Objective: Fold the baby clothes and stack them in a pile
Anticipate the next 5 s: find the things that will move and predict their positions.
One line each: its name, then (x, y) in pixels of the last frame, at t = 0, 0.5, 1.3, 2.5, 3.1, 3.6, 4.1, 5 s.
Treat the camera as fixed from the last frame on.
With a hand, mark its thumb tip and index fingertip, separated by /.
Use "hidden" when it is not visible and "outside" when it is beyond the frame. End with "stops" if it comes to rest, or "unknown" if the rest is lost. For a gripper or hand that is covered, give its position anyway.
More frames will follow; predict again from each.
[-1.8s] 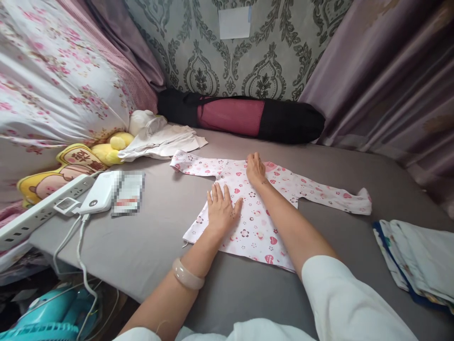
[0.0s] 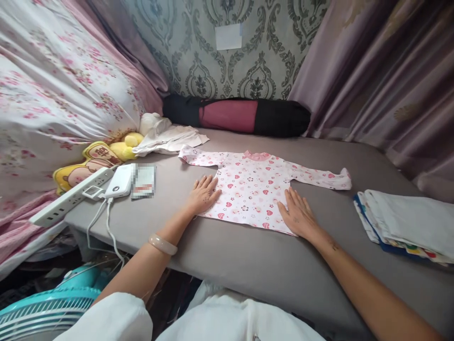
left hand: (220, 191)/(217, 179) (215, 183)/(217, 181) (264, 175)/(269, 173) (288, 174)/(287, 164) (292, 174)/(288, 163) (255, 164)/(257, 161) (234, 151)/(237, 154) (233, 156)/(230, 150)
right hand: (280, 203)/(285, 190) (289, 209)/(288, 195) (350, 177)/(343, 169) (371, 135)/(379, 131) (305, 130)/(308, 128) (280, 136)/(283, 135) unknown

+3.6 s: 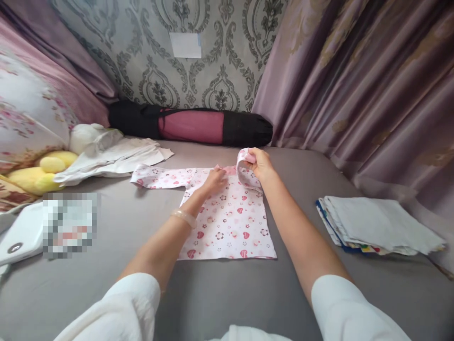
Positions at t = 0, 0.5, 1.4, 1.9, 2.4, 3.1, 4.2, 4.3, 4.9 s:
left hand: (226, 179)/(229, 175) (203, 167)/(206, 170) (202, 171)/(199, 165) (201, 170)/(198, 164) (218, 179)/(218, 171) (218, 178)/(210, 170) (215, 193)/(209, 180) (214, 199)/(208, 185) (217, 235)/(217, 214)

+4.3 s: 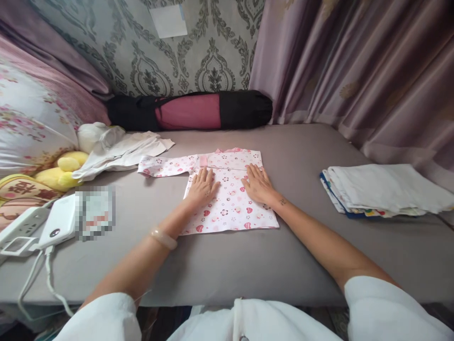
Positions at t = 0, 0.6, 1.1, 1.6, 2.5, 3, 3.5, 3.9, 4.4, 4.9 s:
left hand: (218, 181)/(211, 169) (223, 212)/(221, 194) (211, 205)/(211, 192) (154, 175)/(150, 177) (137, 154)/(139, 154) (129, 141)/(126, 137) (143, 124)/(139, 121) (177, 134)/(174, 134) (220, 158)/(219, 150) (228, 168)/(229, 155)
right hand: (244, 178)/(248, 166) (241, 208)/(240, 191) (243, 203)/(240, 195) (220, 175)/(218, 168) (194, 164)/(196, 157) (193, 164)/(195, 157) (185, 164)/(194, 157) (211, 151)/(207, 149) (233, 152)/(224, 155) (232, 158)/(231, 155)

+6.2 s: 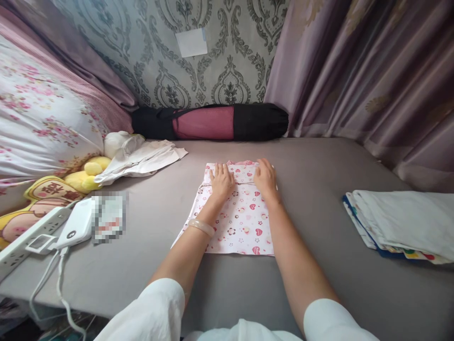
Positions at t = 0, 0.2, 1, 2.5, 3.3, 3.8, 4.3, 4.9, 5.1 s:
pink patterned baby shirt: (236, 204) (236, 205) (236, 205) (236, 205) (236, 205) (236, 205) (236, 212) (232, 220) (233, 223)
left hand: (232, 173)/(226, 165) (238, 175)/(237, 167) (227, 172)/(222, 167) (235, 175)/(235, 168) (228, 175)/(221, 167) (206, 204)/(197, 197) (195, 230)/(183, 238) (187, 236)/(185, 233) (183, 238)/(181, 236)
right hand: (259, 168)/(257, 160) (242, 176)/(239, 168) (248, 175)/(249, 168) (242, 176)/(243, 167) (252, 176)/(258, 168) (276, 213)/(281, 209) (277, 235)/(287, 243) (283, 243)/(281, 237) (291, 247)/(286, 237)

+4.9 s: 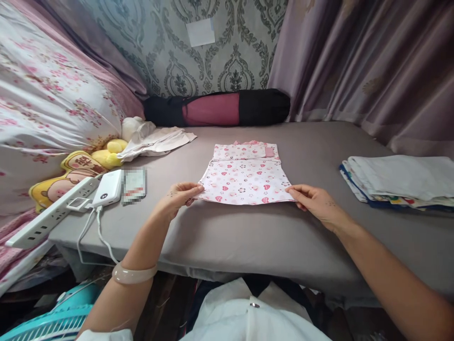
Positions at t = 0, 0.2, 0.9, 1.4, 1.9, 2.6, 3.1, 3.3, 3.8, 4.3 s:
pink patterned baby shirt: (245, 175) (246, 176) (246, 169) (247, 164) stops
left hand: (207, 188)/(204, 191) (204, 188)/(201, 191) (198, 160)/(205, 160) (213, 148)/(215, 151) (214, 148)/(217, 150) (241, 162)/(240, 150) (242, 162)/(239, 155) (241, 161)/(239, 156) (240, 163)/(238, 157) (242, 162)/(242, 156)
right hand: (288, 190)/(286, 193) (295, 190)/(290, 192) (302, 174)/(291, 163) (273, 158)/(272, 150) (269, 156)/(272, 151) (248, 161)/(246, 153) (245, 162)/(244, 155) stops

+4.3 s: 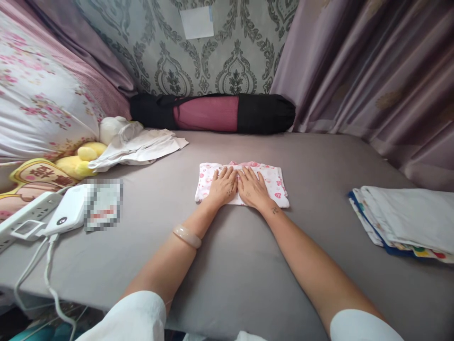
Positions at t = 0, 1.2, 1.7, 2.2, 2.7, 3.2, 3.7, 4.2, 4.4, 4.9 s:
left hand: (237, 180)/(238, 171) (225, 177)/(215, 169) (219, 176)/(210, 169) (213, 175)/(205, 168) (228, 179)/(221, 168) (221, 171)/(220, 168) (180, 167)/(184, 166) (175, 169)/(178, 167) stops
right hand: (240, 180)/(238, 170) (251, 179)/(254, 169) (260, 177)/(269, 168) (269, 175)/(278, 169) (254, 178)/(259, 168) (235, 177)/(241, 166) (228, 177)/(235, 167) (220, 176)/(228, 167) (211, 176)/(218, 166) (204, 175)/(210, 166)

